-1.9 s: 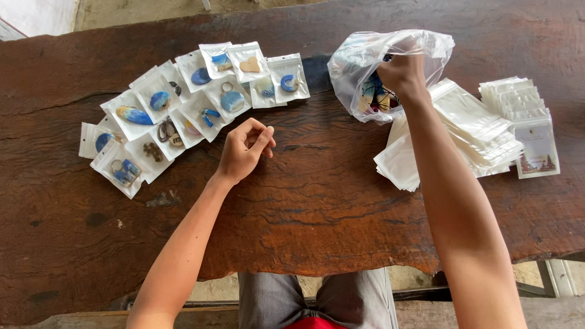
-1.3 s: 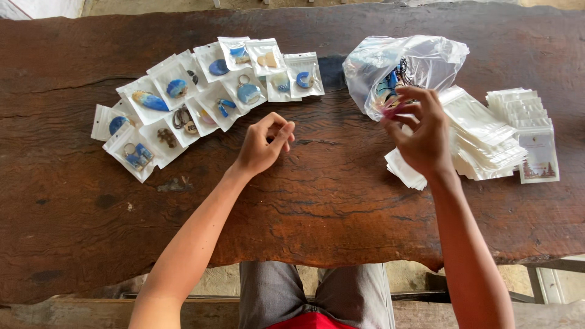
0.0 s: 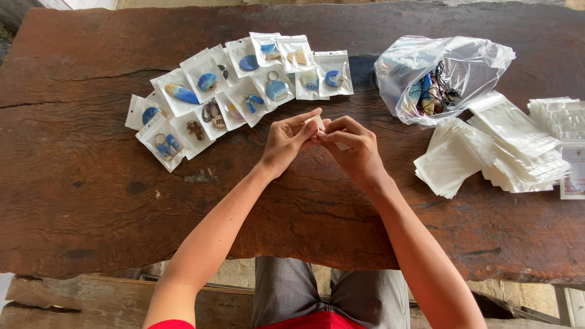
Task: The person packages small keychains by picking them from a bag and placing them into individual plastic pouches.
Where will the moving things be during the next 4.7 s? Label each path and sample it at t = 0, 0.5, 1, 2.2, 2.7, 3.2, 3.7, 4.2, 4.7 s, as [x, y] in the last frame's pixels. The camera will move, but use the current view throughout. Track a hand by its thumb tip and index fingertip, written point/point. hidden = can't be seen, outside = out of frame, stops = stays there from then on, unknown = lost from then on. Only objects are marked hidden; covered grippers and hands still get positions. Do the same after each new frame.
pink and tan resin keychain: [319, 134] [318, 131] [323, 141] [319, 140] [326, 137] [329, 143] [333, 147] [330, 147] [327, 147]
small white zip pouch: [444, 166] [444, 166] [444, 166] [444, 166] [444, 166] [444, 166] [444, 166] [460, 167] [440, 145]
left hand: [317, 120]/[320, 106] [312, 118]/[325, 115] [319, 128]/[332, 129] [313, 119]/[313, 119] [322, 147]/[315, 115] [322, 151]/[321, 128] [327, 156]/[323, 125] [326, 156]/[322, 125] [325, 155]/[320, 121]
right hand: [317, 135]/[319, 141] [313, 138]/[321, 108] [323, 136]/[327, 129] [317, 147]/[322, 118] [319, 158]/[326, 131] [417, 133]/[412, 121] [468, 157]/[482, 147] [485, 151]/[494, 151] [469, 138]/[476, 123]

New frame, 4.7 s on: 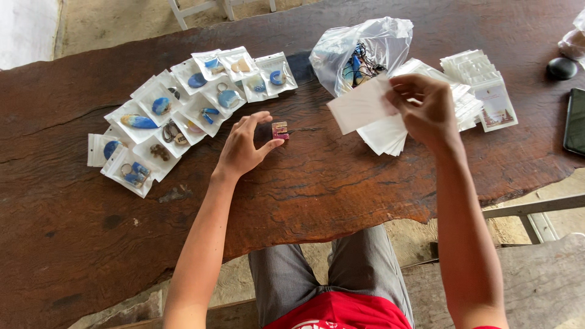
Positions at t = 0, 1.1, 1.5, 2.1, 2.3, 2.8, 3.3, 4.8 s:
small white zip pouch: [364, 104] [255, 106] [266, 100] [255, 108] [256, 109] [257, 107] [265, 107] [263, 127]
left hand: [282, 142]/[269, 114] [266, 119]/[259, 124] [264, 119]/[263, 125] [265, 127]/[263, 131] [265, 128]/[262, 133] [270, 127]/[266, 127] [270, 124]/[263, 135] [280, 135]/[266, 107]
right hand: [388, 95]/[390, 82] [266, 123]/[265, 113] [268, 128]/[268, 117] [270, 129]/[276, 129] [269, 131]/[275, 129] [273, 128]/[279, 132] [273, 130]/[281, 136] [266, 135]/[255, 130]

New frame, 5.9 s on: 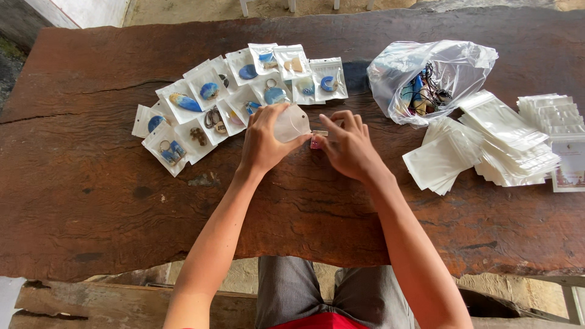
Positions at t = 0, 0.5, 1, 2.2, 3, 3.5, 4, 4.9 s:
pink and tan resin keychain: [318, 140] [330, 123] [322, 130] [311, 144] [314, 139] stops
small white zip pouch: [291, 124] [294, 127] [300, 133] [305, 143] [306, 133] stops
left hand: [311, 138]/[290, 105] [316, 143]/[294, 110] [320, 151]/[302, 118] [322, 162]/[314, 126] [313, 140]/[304, 115] [310, 142]/[305, 136] [317, 155]/[307, 132] [315, 150]/[307, 130]
right hand: [317, 142]/[321, 119] [333, 119]/[336, 104] [325, 126]/[327, 113] [312, 140]/[307, 127] [317, 141]/[321, 136] [320, 146]/[320, 128] [321, 145]/[317, 128] [323, 150]/[315, 134]

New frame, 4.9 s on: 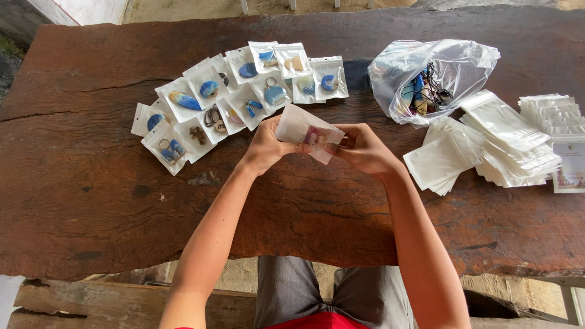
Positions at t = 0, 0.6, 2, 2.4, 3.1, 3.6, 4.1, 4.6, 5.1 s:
pink and tan resin keychain: [316, 137] [316, 132] [311, 134] [306, 130] [312, 130] [318, 132] [320, 141] [314, 153] [320, 151]
small white zip pouch: [309, 133] [309, 132] [312, 135] [311, 132] [314, 127] [319, 127] [323, 135] [315, 148] [319, 145]
left hand: [315, 150]/[307, 129] [299, 135]/[298, 133] [311, 135]/[312, 132] [309, 131]/[310, 127] [305, 127]/[307, 129] [309, 132]/[311, 134] [317, 135]/[319, 126] [315, 128]/[316, 129] [313, 123]/[314, 123]
right hand: [323, 149]/[315, 133] [323, 142]/[323, 138] [320, 131]/[325, 133] [318, 126]/[322, 130] [329, 120]/[329, 121] [333, 112]/[333, 114] [330, 121]/[331, 125] [319, 129]/[320, 127] [314, 126]/[317, 128]

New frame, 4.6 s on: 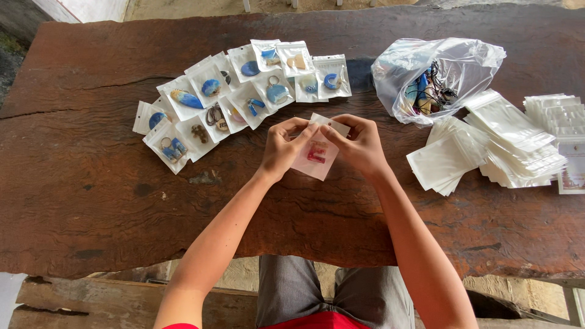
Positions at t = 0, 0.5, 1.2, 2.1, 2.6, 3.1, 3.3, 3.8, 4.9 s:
pink and tan resin keychain: [317, 152] [324, 150] [320, 152] [317, 150] [311, 139] [312, 123] [309, 121] [262, 70] [222, 72]
small white zip pouch: [319, 147] [323, 144] [321, 146] [318, 145] [311, 133] [312, 120] [310, 119] [260, 63] [219, 67]
left hand: [319, 127]/[320, 128] [317, 122]/[317, 121] [315, 124]/[316, 126] [313, 123]/[310, 129] [301, 115]/[298, 117] [308, 123]/[302, 113] [301, 122]/[295, 111] [314, 141]/[316, 147] [320, 149]/[322, 144]
right hand: [322, 128]/[324, 126] [318, 124]/[321, 127] [318, 129]/[319, 131] [315, 127]/[321, 139] [310, 129]/[314, 124] [312, 128]/[318, 122] [310, 127]/[317, 120] [267, 79]/[266, 67] [216, 97]/[213, 77]

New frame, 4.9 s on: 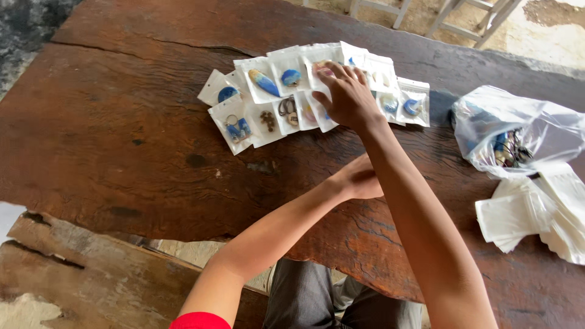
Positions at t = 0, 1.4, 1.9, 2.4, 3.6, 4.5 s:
pink and tan resin keychain: [322, 69] [352, 77] stops
small white zip pouch: [322, 64] [353, 73] stops
clear plastic bag of keychains: [514, 130] [507, 134] [506, 133] [508, 133] [497, 122] [486, 122]
left hand: [393, 173]/[397, 169] [430, 165]/[416, 172] [429, 166]/[418, 170] [539, 170]/[530, 159] [477, 123]/[512, 96] [483, 120]/[509, 95]
right hand: [316, 94]/[316, 73] [472, 167]/[508, 127] [487, 154]/[506, 133] [455, 166]/[476, 139] [554, 136]/[582, 116] [492, 124]/[494, 132]

